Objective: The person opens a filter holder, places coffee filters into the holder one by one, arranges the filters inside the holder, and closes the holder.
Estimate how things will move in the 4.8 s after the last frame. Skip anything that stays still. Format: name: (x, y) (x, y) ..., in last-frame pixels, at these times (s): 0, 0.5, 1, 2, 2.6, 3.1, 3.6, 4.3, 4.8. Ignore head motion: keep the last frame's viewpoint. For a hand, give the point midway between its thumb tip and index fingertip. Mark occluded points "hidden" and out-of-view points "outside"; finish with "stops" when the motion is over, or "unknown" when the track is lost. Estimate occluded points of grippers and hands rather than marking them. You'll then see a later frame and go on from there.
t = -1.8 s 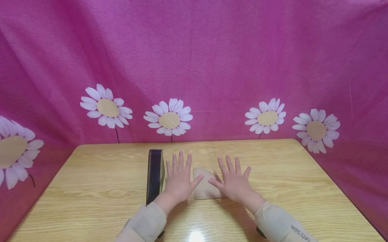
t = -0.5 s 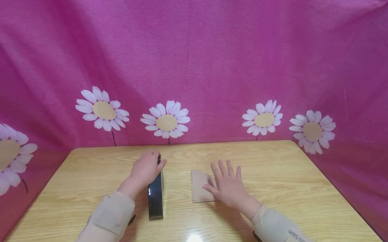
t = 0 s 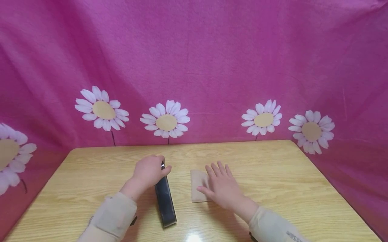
black filter holder with translucent lid: (164, 195) (174, 203) (180, 203) (177, 199) (180, 206) (178, 207) (172, 202) (169, 202) (165, 200)
left hand: (170, 166) (174, 172) (177, 177) (173, 191) (174, 196) (172, 197) (163, 198) (155, 196) (154, 194)
right hand: (205, 174) (199, 177) (188, 193) (193, 206) (172, 184) (173, 185) (185, 182) (198, 182) (206, 183)

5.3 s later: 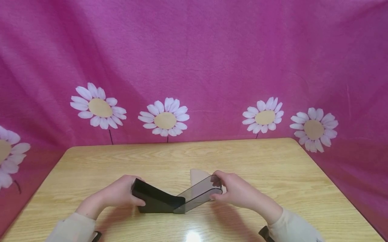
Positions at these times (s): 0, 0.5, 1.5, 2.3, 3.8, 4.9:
black filter holder with translucent lid: (163, 201) (163, 201) (163, 201) (166, 201) (179, 201) (179, 202)
brown paper coffee filter: (205, 184) (205, 184) (208, 177) (215, 161) (189, 164) (178, 180)
left hand: (152, 195) (152, 195) (151, 194) (155, 195) (168, 196) (167, 197)
right hand: (213, 187) (220, 178) (221, 172) (227, 155) (205, 156) (193, 171)

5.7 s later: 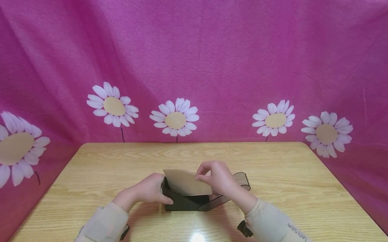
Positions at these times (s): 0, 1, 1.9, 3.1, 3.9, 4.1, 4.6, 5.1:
brown paper coffee filter: (216, 186) (216, 186) (216, 186) (216, 176) (218, 168) (220, 166) (227, 148) (222, 146)
right hand: (199, 175) (198, 187) (238, 148) (227, 174) (228, 169) (230, 164) (237, 149) (232, 146)

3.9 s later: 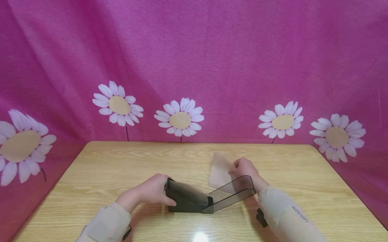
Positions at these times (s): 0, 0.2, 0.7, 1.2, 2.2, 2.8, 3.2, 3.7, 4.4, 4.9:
brown paper coffee filter: (223, 171) (225, 169) (233, 151) (227, 149) (200, 169) (194, 178) (191, 182) (190, 184) stops
right hand: (233, 171) (235, 166) (242, 151) (238, 148) (213, 164) (205, 173) (202, 178) (201, 183) (201, 186) (201, 189)

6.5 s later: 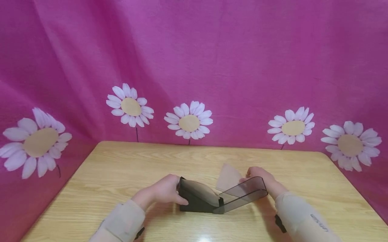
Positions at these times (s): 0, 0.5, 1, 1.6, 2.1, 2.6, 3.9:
brown paper coffee filter: (232, 180) (233, 180) (238, 174) (248, 148) (247, 143) (237, 144) (209, 178)
right hand: (244, 178) (245, 182) (250, 175) (256, 154) (257, 149) (250, 152) (222, 177)

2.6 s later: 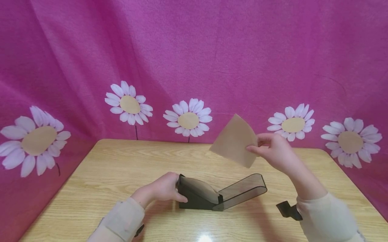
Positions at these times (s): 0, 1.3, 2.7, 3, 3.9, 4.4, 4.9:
brown paper coffee filter: (235, 142) (208, 176) (201, 185) (200, 185) (203, 187) stops
right hand: (249, 149) (221, 174) (216, 188) (216, 190) (245, 174) (249, 179) (221, 175)

